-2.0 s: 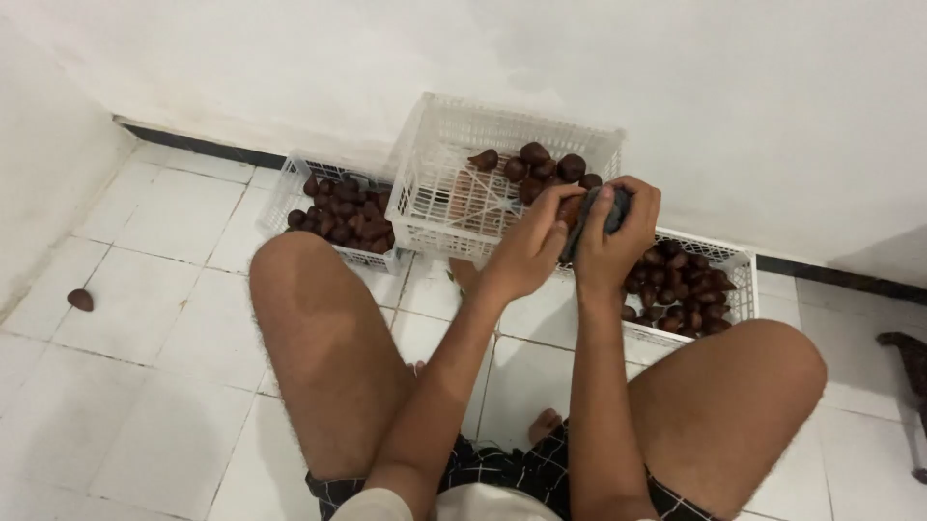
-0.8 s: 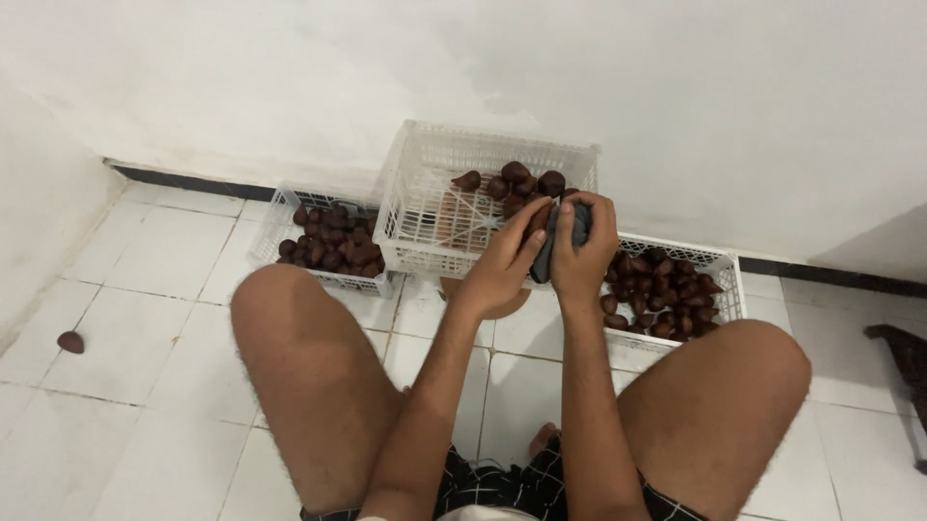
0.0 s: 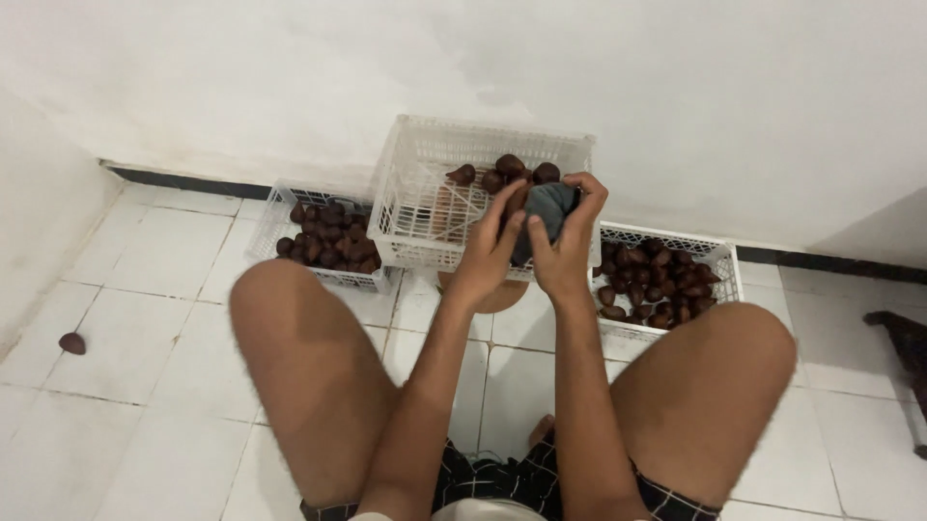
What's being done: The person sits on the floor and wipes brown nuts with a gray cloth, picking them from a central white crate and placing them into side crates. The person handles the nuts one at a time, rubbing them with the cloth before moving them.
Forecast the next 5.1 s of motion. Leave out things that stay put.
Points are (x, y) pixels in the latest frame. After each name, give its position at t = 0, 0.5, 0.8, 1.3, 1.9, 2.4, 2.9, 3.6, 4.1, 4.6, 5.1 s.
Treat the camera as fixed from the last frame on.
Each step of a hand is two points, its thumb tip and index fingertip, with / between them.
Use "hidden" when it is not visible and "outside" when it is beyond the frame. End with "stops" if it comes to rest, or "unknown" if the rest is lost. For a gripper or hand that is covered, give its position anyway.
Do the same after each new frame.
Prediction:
gray cloth: (546, 214) (524, 200) (547, 215) (586, 196) (569, 219) (576, 208) (555, 215) (542, 217) (538, 214) (542, 222) (557, 203)
pointed brown nut: (517, 203) (489, 188) (506, 194) (538, 206) (528, 218) (529, 199) (496, 196) (489, 192) (495, 213) (493, 214) (509, 187)
left hand: (520, 212)/(525, 175) (490, 197)/(487, 166) (519, 226)/(529, 194) (555, 230)/(537, 183) (540, 249)/(533, 198) (536, 222)/(524, 173) (488, 201)/(492, 176) (504, 193)/(498, 174) (478, 193)/(486, 196) (511, 226)/(494, 198) (526, 200)/(513, 173)
right hand: (534, 214)/(568, 180) (523, 209)/(548, 166) (526, 218)/(558, 177) (587, 194)/(611, 158) (570, 208)/(580, 176) (583, 191)/(589, 160) (562, 203)/(563, 171) (561, 212)/(563, 171) (546, 202)/(550, 176) (554, 209)/(554, 183) (570, 189)/(574, 160)

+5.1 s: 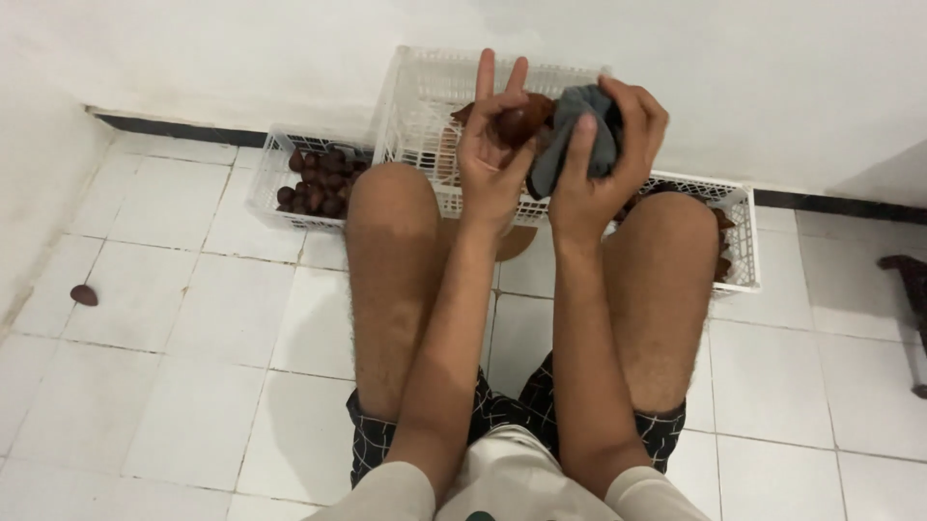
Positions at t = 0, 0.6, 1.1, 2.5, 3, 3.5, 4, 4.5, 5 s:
gray cloth: (578, 133) (564, 155) (549, 159) (517, 180) (521, 176) (518, 171) (522, 168) (527, 159) (334, 274)
pointed brown nut: (524, 119) (506, 141) (435, 134) hidden hidden hidden hidden hidden hidden
round brown nut: (518, 103) (518, 103) (518, 103) (518, 103) (518, 103) (509, 109) (499, 130) (511, 95) (529, 74)
left hand: (542, 134)/(528, 102) (525, 171)/(504, 112) (446, 140)/(432, 134) (328, 192)/(338, 180) (476, 98)/(482, 91) (507, 118)/(522, 88) (497, 148)/(500, 124) (516, 58)/(522, 61) (529, 37)/(550, 83)
right hand: (594, 115)/(599, 82) (567, 138)/(572, 103) (548, 138)/(553, 125) (522, 156)/(526, 147) (524, 157)/(533, 142) (522, 151)/(531, 139) (525, 149)/(536, 138) (544, 142)/(544, 122) (477, 122)/(504, 89)

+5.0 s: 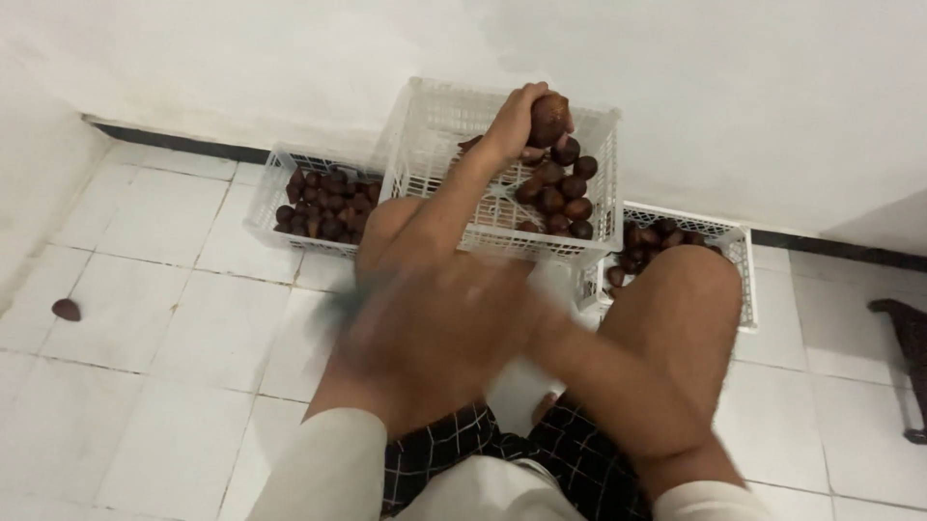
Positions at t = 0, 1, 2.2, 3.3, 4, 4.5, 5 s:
gray cloth: (345, 316) (643, 115) (607, 162) (477, 287) (682, 178) (315, 471) (705, 159)
round brown nut: (547, 119) (532, 122) (527, 148) (544, 118) (476, 170) (591, 184) (468, 169)
left hand: (548, 83)/(568, 128) (528, 95)/(554, 97) (515, 116)/(542, 127) (542, 70)/(568, 110) (463, 166)/(487, 163) (567, 182)/(611, 148) (438, 158)/(492, 134)
right hand: (498, 168)/(526, 137) (668, 86)/(665, 78) (607, 143)/(618, 118) (464, 318)/(475, 301) (678, 165)/(701, 145) (534, 465)/(473, 338) (691, 165)/(714, 110)

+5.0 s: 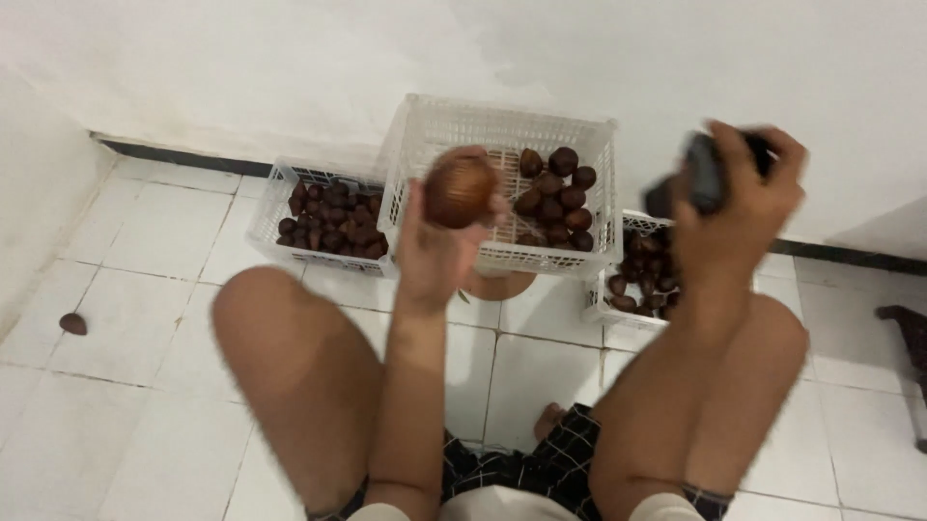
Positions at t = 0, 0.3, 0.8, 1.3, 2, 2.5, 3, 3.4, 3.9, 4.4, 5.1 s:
gray cloth: (698, 177) (711, 199) (446, 245) (634, 196) (480, 236) (560, 222) (561, 209) (549, 231) (626, 229) (565, 253) (584, 236)
round brown nut: (459, 192) (430, 189) (570, 218) (413, 181) (440, 191) (461, 199) (525, 212) (510, 204) (493, 194) (510, 201) (536, 213)
left hand: (428, 183)/(482, 158) (411, 188)/(439, 147) (551, 194)/(583, 183) (396, 169)/(416, 147) (478, 185)/(517, 170) (444, 174)/(486, 168) (508, 178)/(553, 195) (523, 168)/(546, 159) (468, 166)/(517, 177) (585, 237)/(583, 209) (522, 186)/(566, 178)
right hand: (685, 182)/(705, 128) (704, 184)/(725, 148) (430, 253)/(423, 210) (619, 185)/(634, 153) (458, 236)/(462, 185) (536, 209)/(550, 173) (537, 193)/(548, 162) (521, 218)/(532, 190) (605, 190)/(606, 192) (535, 216)/(540, 216) (563, 193)/(562, 193)

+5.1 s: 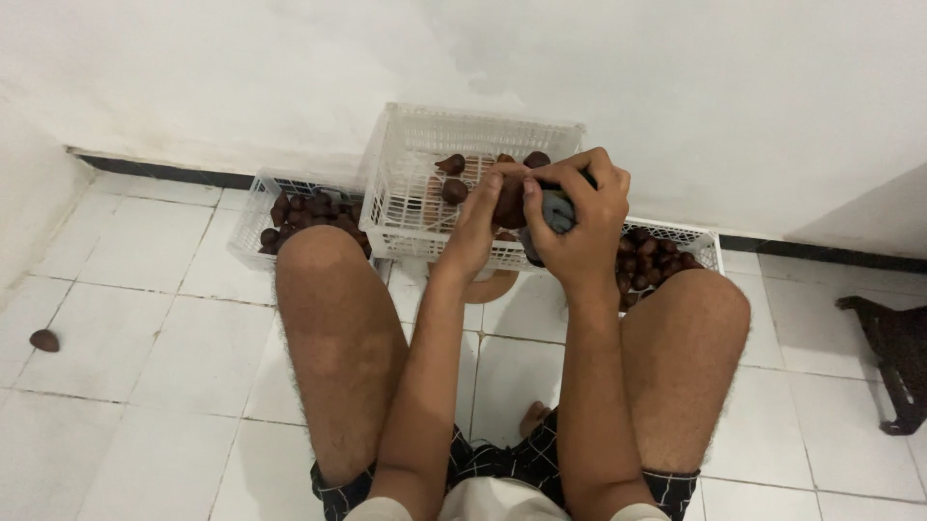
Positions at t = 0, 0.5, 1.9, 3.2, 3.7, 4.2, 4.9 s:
gray cloth: (552, 217) (538, 239) (561, 215) (540, 212) (542, 207) (545, 201) (581, 198)
round brown nut: (508, 201) (507, 204) (515, 195) (503, 205) (502, 202) (501, 189) (492, 180)
left hand: (493, 175)/(535, 169) (498, 171)/(529, 163) (501, 181)/(523, 173) (502, 175)/(518, 169) (505, 177)/(514, 169) (488, 181)/(500, 165) (471, 162)/(501, 152)
right hand: (531, 178)/(530, 178) (511, 198)/(511, 188) (539, 175)/(539, 167) (516, 179)/(521, 167) (518, 177)/(519, 162) (533, 167)/(532, 151) (575, 162)/(580, 137)

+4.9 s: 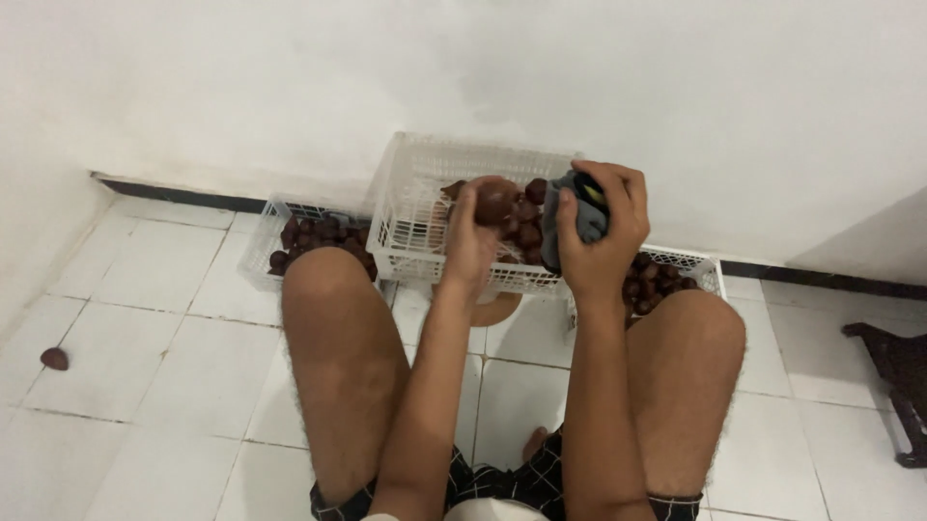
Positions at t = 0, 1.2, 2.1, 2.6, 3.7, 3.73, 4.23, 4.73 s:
gray cloth: (577, 217) (553, 235) (533, 221) (480, 226) (470, 206) (472, 208) (453, 235) (449, 233)
round brown nut: (494, 201) (508, 225) (487, 224) (432, 227) (412, 224) (402, 222) (359, 300) hidden
left hand: (473, 184)/(503, 175) (534, 258)/(503, 194) (497, 251)/(478, 202) (453, 246)/(424, 213) (403, 223)/(417, 203) (393, 222)/(405, 201) (347, 295)/(352, 296) (347, 281)/(346, 288)
right hand: (571, 183)/(575, 161) (548, 219)/(552, 190) (536, 203)/(535, 183) (477, 209)/(477, 189) (456, 190)/(457, 172) (460, 192)/(461, 174) (440, 218)/(445, 208) (440, 218)/(441, 208)

